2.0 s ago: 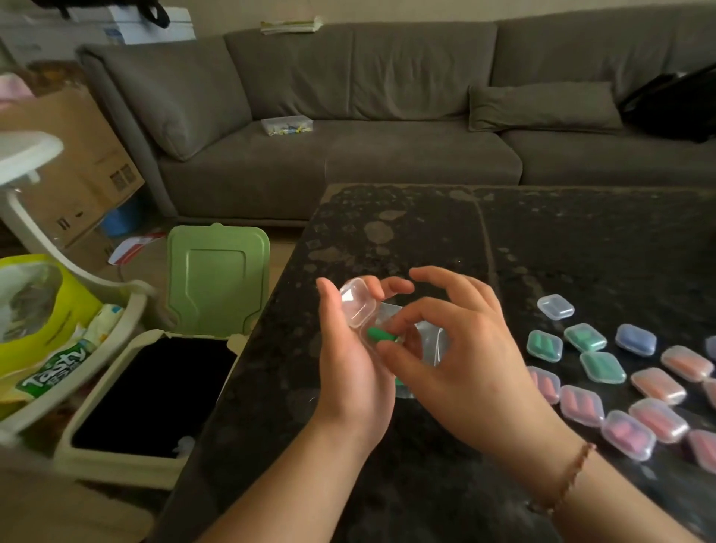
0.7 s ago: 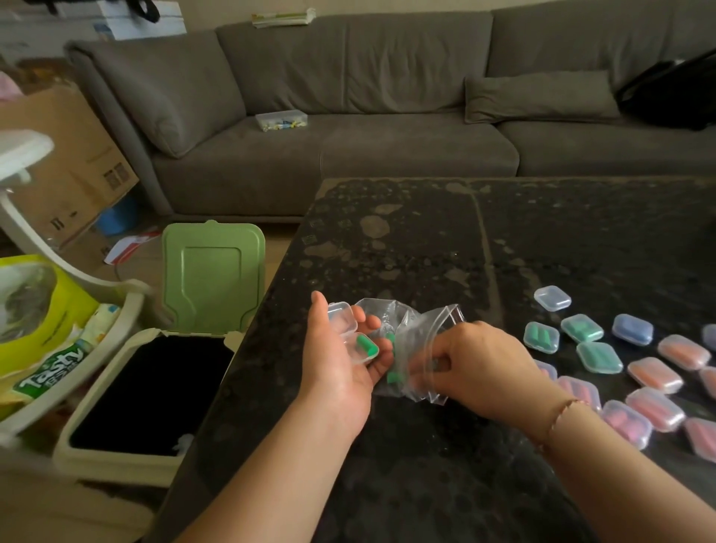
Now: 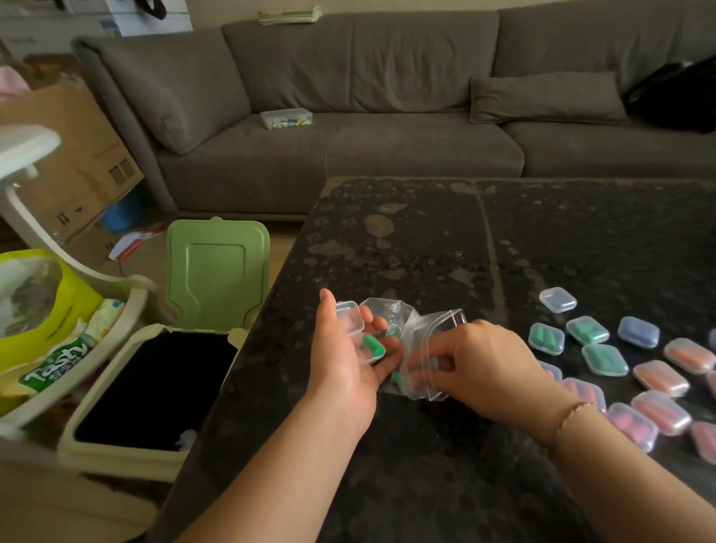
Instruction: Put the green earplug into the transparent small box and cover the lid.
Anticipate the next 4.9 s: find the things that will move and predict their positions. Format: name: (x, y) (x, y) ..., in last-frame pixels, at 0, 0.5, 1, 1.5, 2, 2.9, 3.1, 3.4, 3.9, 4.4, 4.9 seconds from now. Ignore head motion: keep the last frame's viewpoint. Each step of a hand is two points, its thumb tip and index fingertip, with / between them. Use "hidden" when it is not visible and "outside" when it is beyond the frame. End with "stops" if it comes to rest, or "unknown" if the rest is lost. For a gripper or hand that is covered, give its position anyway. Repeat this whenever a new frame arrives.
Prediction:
small transparent hinged box: (360, 335) (361, 333) (366, 335) (376, 336) (366, 322) (403, 345) (394, 343) (394, 347) (404, 348) (463, 285) (504, 319)
clear plastic zip bag: (413, 348) (414, 349) (414, 350) (415, 351) (453, 348) stops
green foam earplug: (374, 346) (373, 344) (377, 347) (384, 349) (381, 337) (392, 360) (390, 348) hidden hidden hidden hidden
green foam earplug: hidden hidden hidden hidden (476, 331) (412, 360) (403, 348) hidden hidden hidden hidden
left hand: (332, 286)/(377, 310) (331, 283)/(378, 314) (339, 282)/(385, 320) (344, 279)/(401, 316) (340, 273)/(392, 309) (396, 284)/(445, 318) (395, 302)/(424, 300) (397, 322)/(420, 282) (416, 305)/(445, 299) (382, 270)/(411, 279) (367, 281)/(393, 290)
right hand: (405, 368)/(400, 354) (410, 372)/(412, 357) (401, 363)/(409, 365) (415, 360)/(411, 359) (483, 311)/(475, 310) (423, 312)/(407, 273) (397, 373)/(389, 327) (397, 348)/(394, 345) (405, 343)/(418, 337) (475, 280)/(475, 266) (509, 302)/(510, 300)

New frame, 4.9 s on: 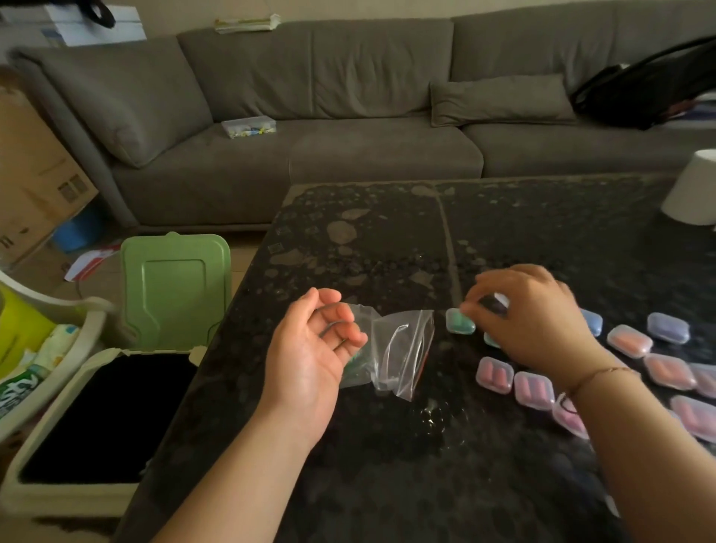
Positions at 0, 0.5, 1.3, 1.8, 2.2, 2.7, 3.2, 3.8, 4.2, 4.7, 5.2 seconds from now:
small transparent hinged box: (502, 299) (463, 269) (360, 297) (361, 301) (368, 311) (283, 320) (287, 314) (267, 301) (278, 300) (290, 305) (292, 306)
clear plastic zip bag: (386, 350) (386, 350) (386, 350) (386, 350) (386, 350) (386, 350) (359, 345) (360, 313) (365, 325) (362, 340) (364, 330)
green foam earplug: hidden hidden hidden hidden hidden (347, 343) (346, 338) (347, 327) (350, 350) (349, 363) (355, 364)
green foam earplug: hidden hidden hidden hidden hidden (346, 357) (346, 352) (351, 348) (349, 360) (342, 371) (345, 370)
left hand: (318, 291)/(344, 298) (328, 292)/(351, 299) (362, 296)/(380, 283) (373, 304)/(376, 296) (394, 321)/(394, 299) (317, 309)/(310, 291) (330, 332)/(302, 284) (316, 311)/(285, 265) (327, 305)/(299, 258) (337, 311)/(310, 265) (339, 313)/(315, 273)
right hand: (461, 302)/(463, 300) (461, 289)/(447, 286) (382, 309)/(384, 298) (388, 310)/(396, 314) (392, 294)/(394, 296) (438, 324)/(438, 336) (384, 351)/(402, 335) (399, 322)/(394, 326) (376, 357)/(373, 346) (363, 376)/(362, 365) (375, 351)/(411, 378)

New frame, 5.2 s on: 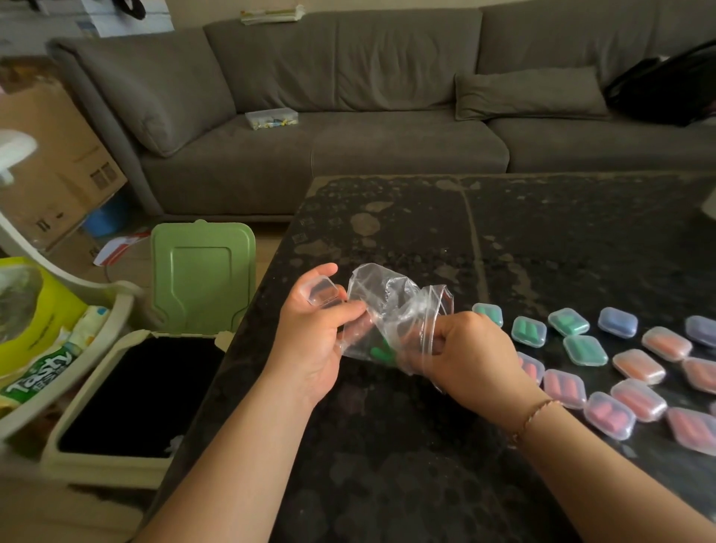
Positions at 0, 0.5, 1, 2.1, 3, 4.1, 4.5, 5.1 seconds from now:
small transparent hinged box: (326, 293) (328, 299) (320, 303) (331, 309) (372, 297) (370, 327) stops
clear plastic zip bag: (397, 319) (395, 325) (397, 325) (408, 340) (415, 345) (414, 337) (411, 342) (412, 347)
green foam earplug: (383, 354) (378, 349) (389, 345) (427, 337) (377, 307) (364, 338) stops
green foam earplug: (372, 359) (375, 357) (387, 358) (392, 375) stops
left hand: (367, 303)/(344, 262) (371, 308)/(349, 272) (360, 315)/(337, 278) (362, 322)/(345, 282) (350, 274)/(385, 256) (359, 280)/(388, 287) (354, 280)/(380, 286) (360, 279)/(382, 285)
right hand: (402, 342)/(439, 370) (389, 352)/(425, 369) (405, 346)/(407, 352) (436, 344)/(437, 340) (383, 317)/(379, 304) (415, 349)/(421, 341) (436, 358)/(415, 366) (404, 362)/(403, 363)

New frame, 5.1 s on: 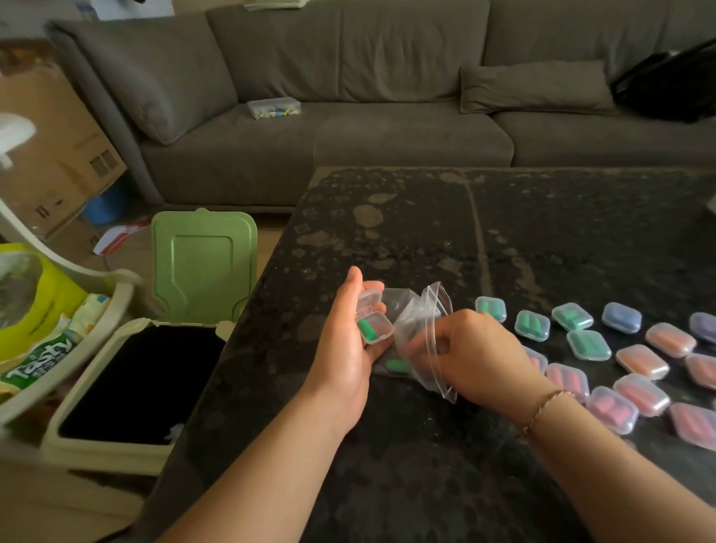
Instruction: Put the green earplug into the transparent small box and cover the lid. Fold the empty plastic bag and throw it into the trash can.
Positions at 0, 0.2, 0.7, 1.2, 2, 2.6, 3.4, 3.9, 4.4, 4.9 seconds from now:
small transparent hinged box: (374, 318) (373, 318) (371, 317) (370, 318) (366, 315) (388, 298) (415, 304) (494, 287) (515, 298) (515, 298)
clear plastic zip bag: (415, 338) (417, 338) (415, 344) (415, 346) (423, 340) (431, 328) (431, 328) (431, 337) (413, 274) (381, 285)
green foam earplug: (367, 329) (367, 329) (365, 329) (372, 326) (361, 328) (385, 311) hidden hidden hidden hidden
green foam earplug: (397, 365) (396, 366) (394, 369) (391, 369) (465, 345) (395, 300) hidden hidden hidden hidden
left hand: (365, 268)/(386, 276) (367, 269)/(388, 275) (362, 268)/(386, 276) (360, 267)/(385, 276) (345, 271)/(378, 279) (368, 277)/(399, 263) (437, 321)/(408, 254) (367, 306)/(353, 346) (348, 282)/(361, 291) (325, 276)/(343, 276)
right hand: (407, 353)/(405, 354) (408, 354)/(407, 355) (405, 361)/(393, 361) (398, 362)/(384, 358) (470, 353)/(465, 350) (396, 318)/(392, 297) (411, 306)/(414, 301) (494, 278)/(508, 281) (524, 229)/(509, 275) (429, 271)/(451, 270)

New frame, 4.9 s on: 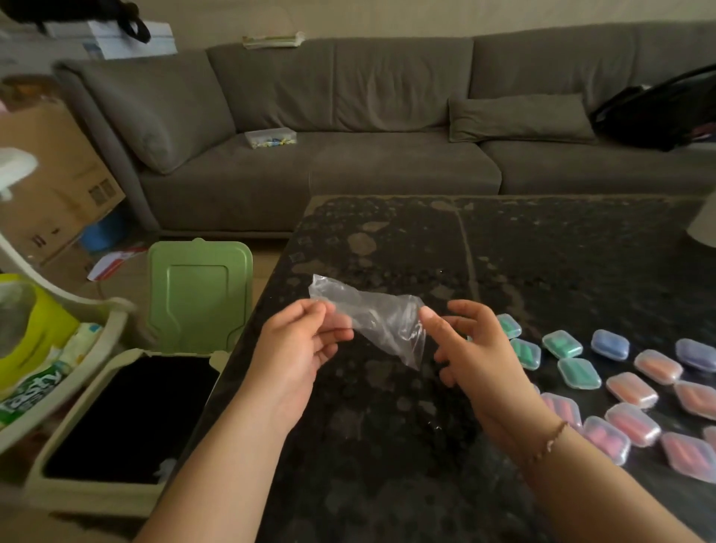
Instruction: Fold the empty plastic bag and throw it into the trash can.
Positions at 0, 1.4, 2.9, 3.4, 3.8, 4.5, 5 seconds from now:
clear plastic zip bag: (374, 317) (397, 320) (431, 440) (411, 399) (410, 403) (419, 388) (434, 420)
left hand: (319, 308)/(337, 308) (324, 292)/(341, 306) (379, 338)/(373, 335) (415, 400)/(412, 341) (426, 448)/(406, 346) (440, 447)/(412, 351) (415, 485)/(414, 493)
right hand: (420, 304)/(442, 300) (476, 276)/(445, 296) (417, 328)/(421, 336) (408, 403)/(414, 339) (410, 427)/(422, 348) (454, 384)/(434, 337) (447, 542)/(444, 468)

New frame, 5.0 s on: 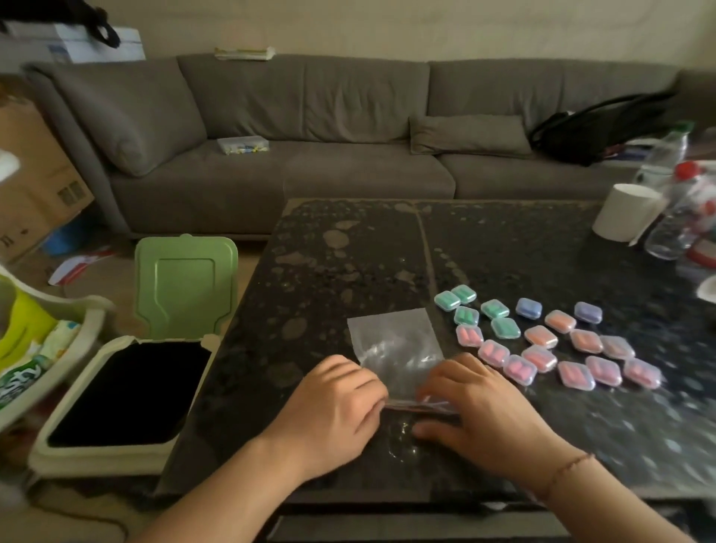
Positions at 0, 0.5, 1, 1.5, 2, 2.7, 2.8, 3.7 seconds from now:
clear plastic zip bag: (398, 356) (397, 412) (408, 387) (422, 375) (423, 384) (360, 381) (328, 367) hidden
left hand: (385, 401)/(385, 409) (385, 452)/(383, 419) (387, 418)/(365, 364) (376, 360)/(381, 337) (390, 367)/(382, 345) (341, 373)/(341, 368) (293, 348)/(300, 346) (56, 367)/(64, 366)
right hand: (408, 430)/(406, 391) (434, 422)/(423, 407) (454, 387)/(453, 342) (457, 397)/(458, 350) (464, 402)/(458, 356) (334, 430)/(333, 377) (332, 394)/(316, 365) (141, 378)/(152, 373)

